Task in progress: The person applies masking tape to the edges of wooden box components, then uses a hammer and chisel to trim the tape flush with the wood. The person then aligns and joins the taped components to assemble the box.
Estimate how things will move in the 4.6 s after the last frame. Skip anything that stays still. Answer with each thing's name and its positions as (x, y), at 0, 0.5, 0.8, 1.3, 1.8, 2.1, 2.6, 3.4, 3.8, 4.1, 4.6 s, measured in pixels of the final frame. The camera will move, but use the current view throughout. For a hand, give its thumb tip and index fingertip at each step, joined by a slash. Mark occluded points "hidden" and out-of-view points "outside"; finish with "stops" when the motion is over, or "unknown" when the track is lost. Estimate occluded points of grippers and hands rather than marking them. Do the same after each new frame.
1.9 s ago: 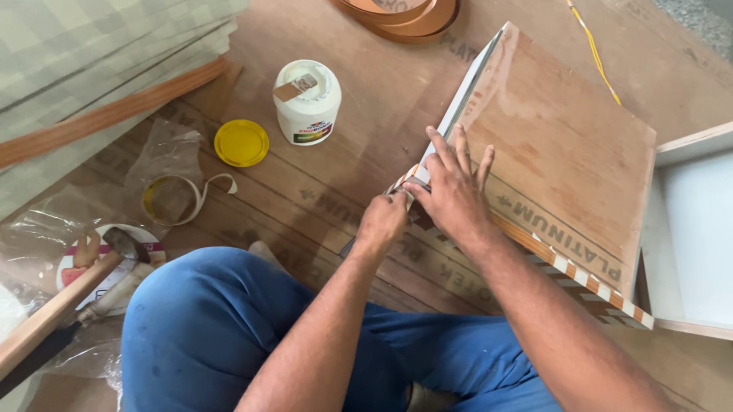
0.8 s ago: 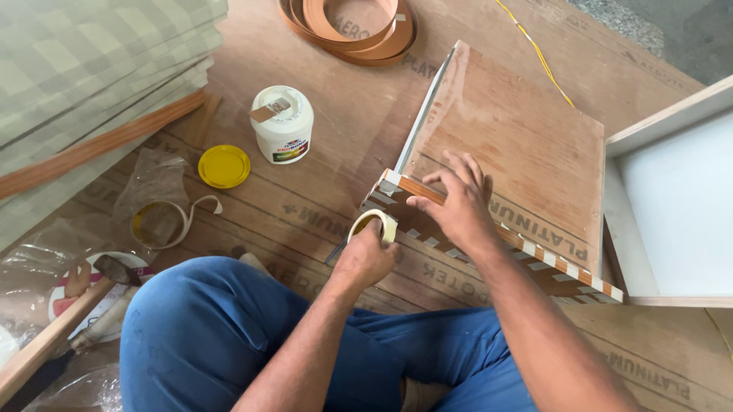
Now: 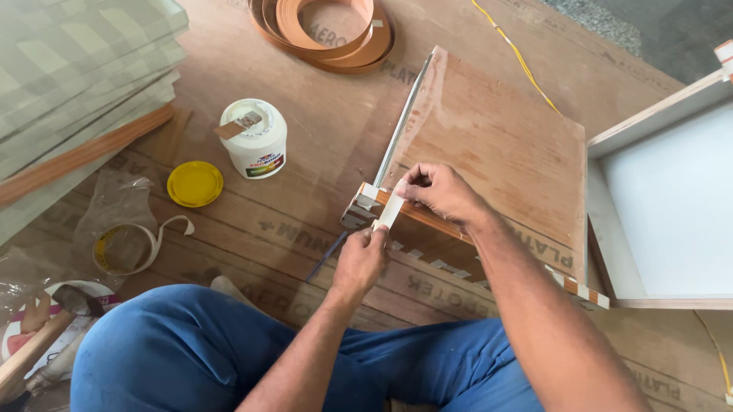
masking tape roll: (377, 233) (376, 229) (377, 225) (382, 233) (374, 231) (401, 269) (384, 260) (399, 252) (399, 243) stops
left hand: (383, 226)/(387, 250) (383, 218)/(385, 244) (383, 216)/(386, 244) (387, 214)/(389, 243) (375, 218)/(377, 240) (402, 261)/(388, 276) (397, 258)/(386, 267) (410, 245)/(410, 267) (407, 240)/(409, 258) (406, 238)/(404, 260) (406, 232)/(403, 252)
right hand: (399, 191)/(405, 190) (392, 192)/(398, 190) (394, 194)/(401, 175) (388, 213)/(401, 199) (375, 217)/(395, 192) (375, 217)/(395, 194) (391, 222)/(409, 200) (422, 198)/(425, 207) (421, 204)/(429, 201) (418, 215)/(425, 208) (414, 225)/(424, 214)

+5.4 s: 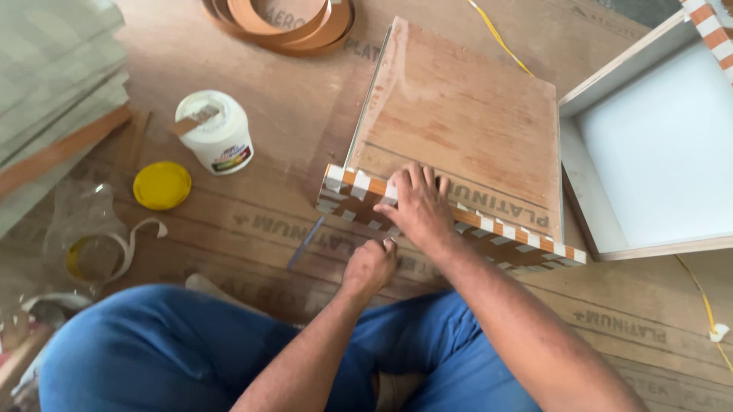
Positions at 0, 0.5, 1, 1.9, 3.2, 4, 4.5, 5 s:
masking tape roll: (387, 246) (382, 267) (380, 256) (395, 236) (396, 235) (398, 232) (394, 262) (386, 272)
left hand: (392, 248)/(383, 248) (384, 263)/(381, 275) (399, 276)/(396, 262) (403, 234)/(407, 253) (405, 228)/(405, 240) (403, 221)/(410, 244) (391, 254)/(396, 277) (389, 268)/(384, 286)
right hand: (375, 212)/(395, 183) (388, 219)/(406, 192) (407, 217)/(423, 181) (414, 198)/(424, 195) (411, 203)/(427, 197) (401, 220)/(419, 196) (395, 221)/(413, 198) (408, 225)/(425, 201)

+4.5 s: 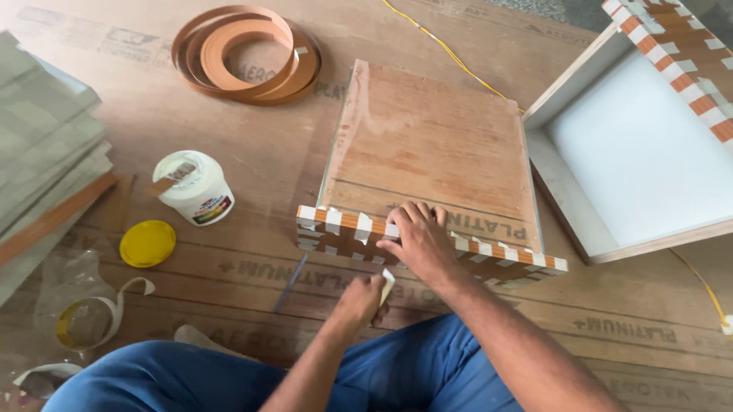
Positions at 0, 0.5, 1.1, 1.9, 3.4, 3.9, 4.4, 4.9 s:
masking tape roll: (384, 286) (376, 297) (374, 302) (366, 299) (345, 290) (346, 301) stops
hammer with wooden handle: (41, 383) (41, 383) (41, 383) (41, 383) (41, 383) (41, 383) outside (12, 408)
left hand: (380, 278)/(387, 301) (378, 293)/(377, 311) (379, 302)/(378, 313) (379, 300)/(372, 305) (370, 310)/(364, 300) (291, 279)/(284, 276) outside outside
right hand: (377, 247)/(392, 222) (390, 249)/(403, 223) (433, 252)/(441, 233) (430, 251)/(436, 230) (409, 296)/(423, 303) (412, 304)/(412, 302) (408, 308)/(409, 299) (407, 309)/(410, 304)

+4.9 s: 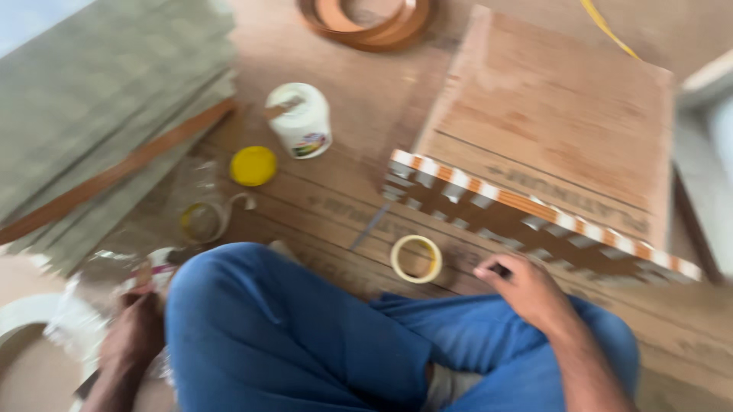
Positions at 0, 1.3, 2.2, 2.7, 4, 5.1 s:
hammer with wooden handle: (137, 286) (510, 304) outside outside outside outside
chisel with white handle: (124, 338) outside (647, 169) (642, 166) (622, 166) (644, 164)
left hand: (161, 304)/(153, 300) (485, 323)/(485, 283) outside/(476, 394) outside/(475, 395) (519, 208)/(528, 190) (519, 207)/(527, 188)
right hand: (480, 273)/(482, 269) outside (694, 114)/(670, 144) (716, 111)/(686, 147) (634, 113)/(617, 143) (635, 110)/(615, 120)

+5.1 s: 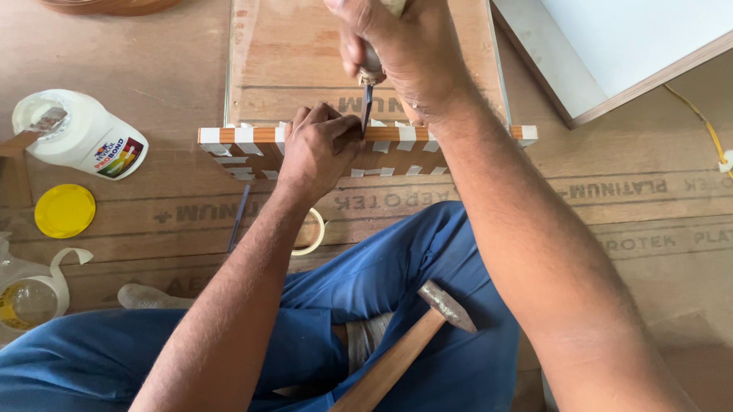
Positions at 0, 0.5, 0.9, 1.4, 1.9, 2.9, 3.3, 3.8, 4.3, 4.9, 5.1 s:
hammer with wooden handle: (392, 365) (392, 365) (392, 365) (392, 365) (392, 365) (205, 144) outside hidden outside (111, 70) (151, 104)
chisel with white handle: (371, 66) (373, 72) (365, 74) (367, 70) (369, 72) (375, 54) (377, 51) (385, 45) (392, 48) (411, 11) (395, 38)
left hand: (358, 146)/(358, 122) (345, 147)/(356, 115) (360, 143)/(360, 122) (359, 142)/(359, 121) (361, 143)/(356, 113) (166, 262)/(178, 224) (180, 77)/(143, 80) (195, 63)/(146, 44) (129, 24)/(94, 38) (128, 169)/(110, 173) (148, 188)/(125, 182)
right hand: (340, 2)/(344, 21) (351, 3)/(356, 29) (329, 10)/(338, 36) (337, 5)/(341, 26) (334, 10)/(348, 33) (338, 7)/(362, 23) (341, 6)/(366, 22) (349, 5)/(372, 20) outside/(380, 4) outside outside

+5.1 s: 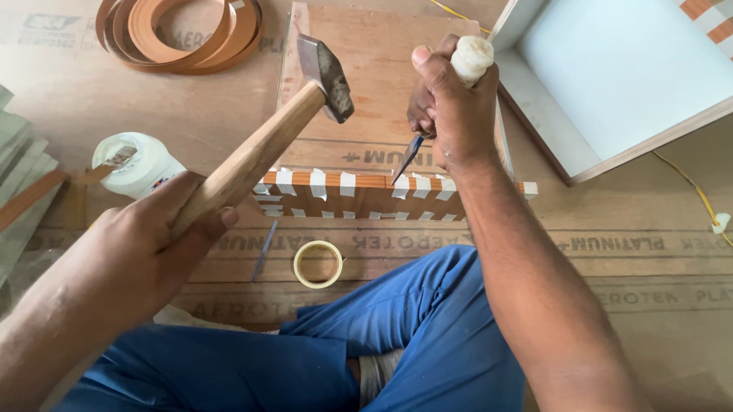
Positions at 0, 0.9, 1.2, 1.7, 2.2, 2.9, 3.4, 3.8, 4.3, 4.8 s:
hammer with wooden handle: (250, 160) (255, 171) (257, 174) (258, 178) (254, 144) (306, 70) (274, 72) (395, 395) (440, 388) (440, 388)
chisel with white handle: (435, 112) (410, 115) (410, 117) (409, 109) (404, 118) (414, 124) (416, 126) (523, 131) (468, 182) (448, 198)
left hand: (224, 223)/(202, 217) (241, 228)/(207, 239) (244, 227)/(215, 239) (243, 233)/(213, 245) (231, 211)/(202, 212) (267, 136)/(227, 122) (236, 166)/(200, 152) (299, 361)/(287, 342) (381, 199)/(380, 163) (376, 184)/(376, 163)
right hand: (420, 56)/(444, 84) (397, 70)/(424, 86) (401, 72)/(430, 92) (394, 61)/(420, 82) (386, 71)/(402, 88) (392, 83)/(412, 98) (400, 82)/(420, 100) (528, 52)/(500, 69) (440, 178)/(448, 159) (402, 189)/(400, 169)

